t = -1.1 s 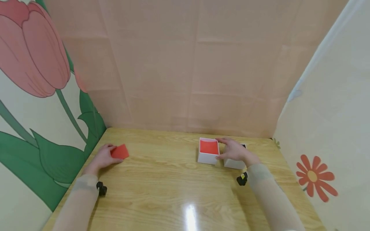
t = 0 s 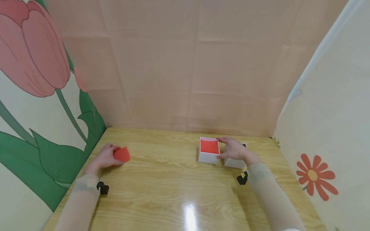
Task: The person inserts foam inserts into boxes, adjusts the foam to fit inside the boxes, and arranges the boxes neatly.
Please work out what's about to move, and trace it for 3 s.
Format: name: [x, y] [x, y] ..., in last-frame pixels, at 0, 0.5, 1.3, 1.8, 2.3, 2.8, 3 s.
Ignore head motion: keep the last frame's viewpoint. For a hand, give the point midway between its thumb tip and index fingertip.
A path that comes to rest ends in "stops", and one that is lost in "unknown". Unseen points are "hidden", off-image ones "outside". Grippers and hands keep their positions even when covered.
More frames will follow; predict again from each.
red foam insert: [121, 154] [127, 154] [147, 153] [159, 154] [174, 154] [197, 147] [202, 146]
left hand: [129, 156] [134, 155] [155, 153] [168, 155] [183, 154] [206, 148] [210, 146]

